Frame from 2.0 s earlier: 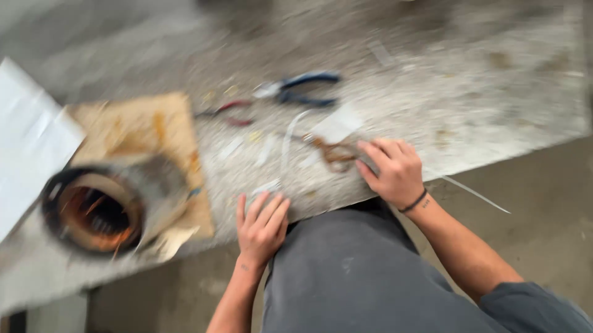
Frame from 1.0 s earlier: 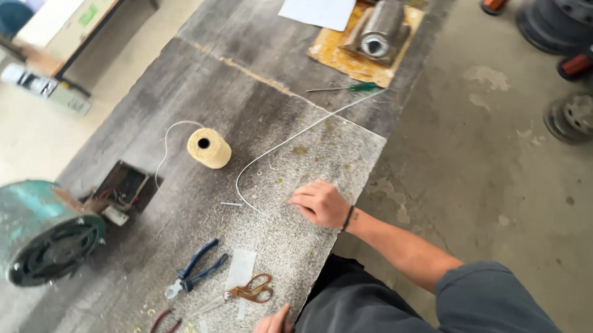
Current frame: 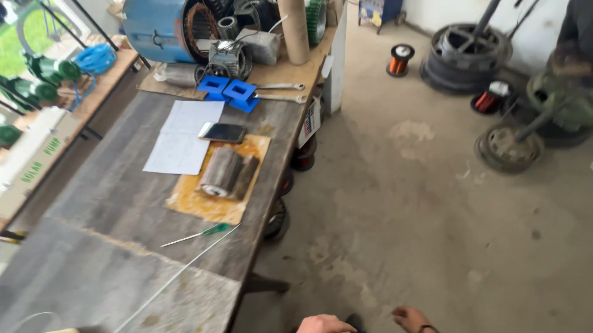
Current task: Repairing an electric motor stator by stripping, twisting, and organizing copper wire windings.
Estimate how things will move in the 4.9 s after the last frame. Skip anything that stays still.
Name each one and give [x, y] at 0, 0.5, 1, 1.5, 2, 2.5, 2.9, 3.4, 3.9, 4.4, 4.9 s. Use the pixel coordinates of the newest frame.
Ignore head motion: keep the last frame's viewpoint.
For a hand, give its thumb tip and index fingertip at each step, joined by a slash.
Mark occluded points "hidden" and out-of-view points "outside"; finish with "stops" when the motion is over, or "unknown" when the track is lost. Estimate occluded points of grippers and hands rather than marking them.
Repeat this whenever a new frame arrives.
thick white sleeving tube: hidden hidden hidden hidden hidden [337, 116] [366, 230] outside outside outside outside

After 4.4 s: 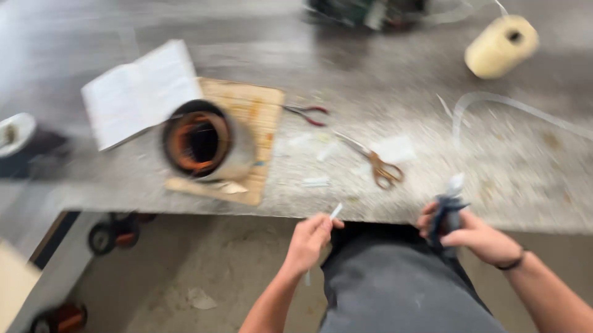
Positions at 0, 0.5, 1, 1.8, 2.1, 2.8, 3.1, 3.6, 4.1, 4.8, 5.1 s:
blue-handled cutting pliers: [448, 213] [474, 238] [521, 223] [480, 217] [476, 230] [451, 221] [470, 209] [479, 212] [510, 192] [484, 216] [485, 216]
thick white sleeving tube: [335, 214] [440, 201] [530, 196] [476, 191] [462, 200] [432, 196] [437, 211] [475, 225] [475, 209] [479, 194] [481, 195]
left hand: [331, 219]/[341, 225] [431, 208]/[436, 212] [523, 205]/[524, 209] [467, 202]/[470, 203] [455, 212]/[457, 213] [429, 206]/[433, 211] [435, 212]/[440, 214] [472, 231]/[470, 204] [468, 219]/[472, 220] [474, 203]/[480, 203] [471, 202]/[482, 209]
right hand: [447, 235]/[426, 206] [473, 263]/[454, 243] [543, 234]/[513, 200] [492, 230]/[471, 204] [492, 249]/[468, 221] [466, 239]/[462, 237] [486, 226]/[469, 223] [478, 233]/[466, 215] [492, 209]/[485, 202] [495, 229]/[474, 197] [496, 225]/[473, 195]

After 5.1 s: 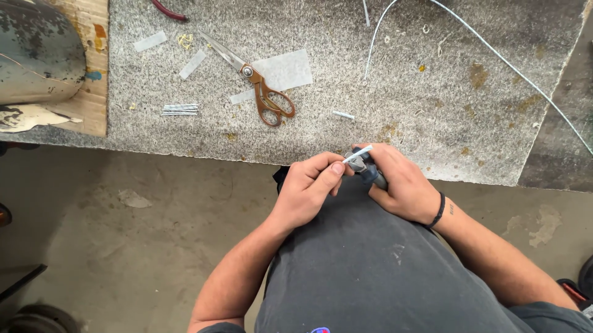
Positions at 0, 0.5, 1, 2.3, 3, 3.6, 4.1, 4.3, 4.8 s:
blue-handled cutting pliers: [368, 170] [367, 173] [338, 174] [402, 181] [362, 172] [361, 183] [360, 178] [348, 176] [335, 173]
thick white sleeving tube: [355, 155] [358, 157] [316, 157] [366, 191] [347, 152] [345, 168] [339, 159] [330, 153] [299, 168]
left hand: [340, 164]/[352, 173] [342, 167]/[349, 175] [316, 161]/[324, 170] [357, 194]/[360, 189] [334, 165]/[340, 164] [336, 178]/[334, 176] [334, 174]/[331, 176] [323, 166]/[324, 170] [309, 155]/[312, 161]
right hand: [375, 184]/[358, 147] [371, 186]/[363, 157] [355, 194]/[349, 186] [378, 187]/[378, 176] [374, 198]/[352, 153] [372, 203]/[350, 167] [363, 198]/[351, 171] [349, 198]/[346, 179] [327, 189]/[332, 183]

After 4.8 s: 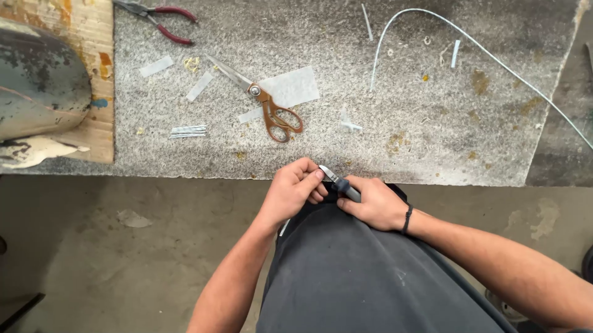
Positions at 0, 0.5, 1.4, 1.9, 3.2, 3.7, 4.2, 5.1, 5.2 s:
blue-handled cutting pliers: [343, 186] [419, 149] [446, 138] [446, 138] [446, 138] [446, 138] hidden hidden hidden
thick white sleeving tube: [310, 185] [365, 159] [474, 27] [500, 51] hidden hidden hidden hidden hidden
short white sleeve piece: [352, 127] [352, 127] [352, 127] [362, 101] [210, 151] [212, 149] [201, 137] hidden hidden
short white sleeve piece: [345, 117] [345, 117] [356, 41] hidden hidden hidden hidden hidden hidden
left hand: [320, 172]/[322, 177] [364, 163]/[366, 159] [372, 47]/[374, 32] [357, 102]/[354, 105] [203, 166]/[196, 137] [209, 163]/[205, 127] [166, 179]/[164, 144] [92, 234]/[103, 221] [92, 232]/[100, 220]
right hand: [339, 204]/[343, 197] [426, 165]/[438, 138] [467, 58]/[463, 49] [481, 102]/[480, 94] [216, 157]/[217, 148] [203, 156]/[206, 153] [195, 145]/[198, 142] [189, 129]/[196, 132] [191, 129]/[203, 134]

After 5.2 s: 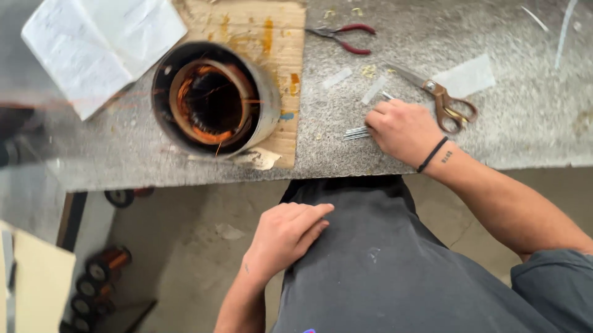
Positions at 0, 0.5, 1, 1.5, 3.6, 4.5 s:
motor stator with copper windings: [215, 99] [215, 99] [215, 99] [218, 105] [229, 91] [229, 91]
stained cardboard sheet: [259, 46] [259, 46] [259, 46] [249, 37] [249, 88] [249, 88]
left hand: [323, 221]/[328, 210] [174, 206]/[163, 190] [39, 87]/[42, 46] [104, 97]/[157, 42] [111, 198]/[107, 190] [103, 210]/[101, 209]
right hand: [371, 127]/[382, 130] [369, 128]/[373, 126] [331, 156]/[332, 152] [262, 161]/[261, 152] [421, 163]/[403, 159] [192, 246]/[168, 232]

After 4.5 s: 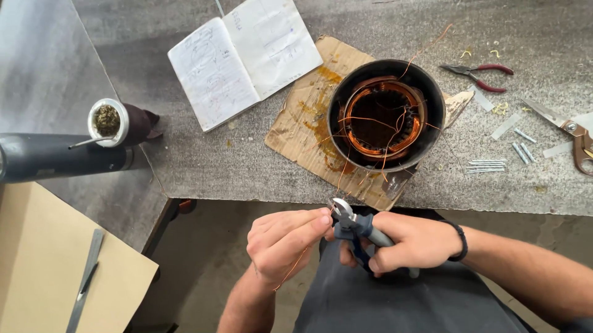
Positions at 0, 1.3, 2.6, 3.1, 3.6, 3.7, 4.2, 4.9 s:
blue-handled cutting pliers: [357, 228] hidden outside stops
brown-handled scissors: [576, 135] [576, 135] outside outside stops
translucent insulation paper sheet: [584, 125] [584, 125] outside outside stops
copper wire offcut: [292, 268] hidden [546, 177] outside stops
short thin white sleeve: hidden hidden hidden hidden [511, 162] [511, 162] [504, 162] [522, 190]
left hand: [323, 221]/[327, 220] [276, 204]/[284, 199] [592, 181]/outside outside [491, 176]/[491, 162] [493, 172]/[493, 160] [491, 174]/[492, 164] [532, 192]/[533, 185]
right hand: [376, 269]/[335, 251] outside outside outside [562, 172]/[562, 167] [543, 168]/[543, 163] [518, 160]/[519, 161] [530, 199]/[524, 194]

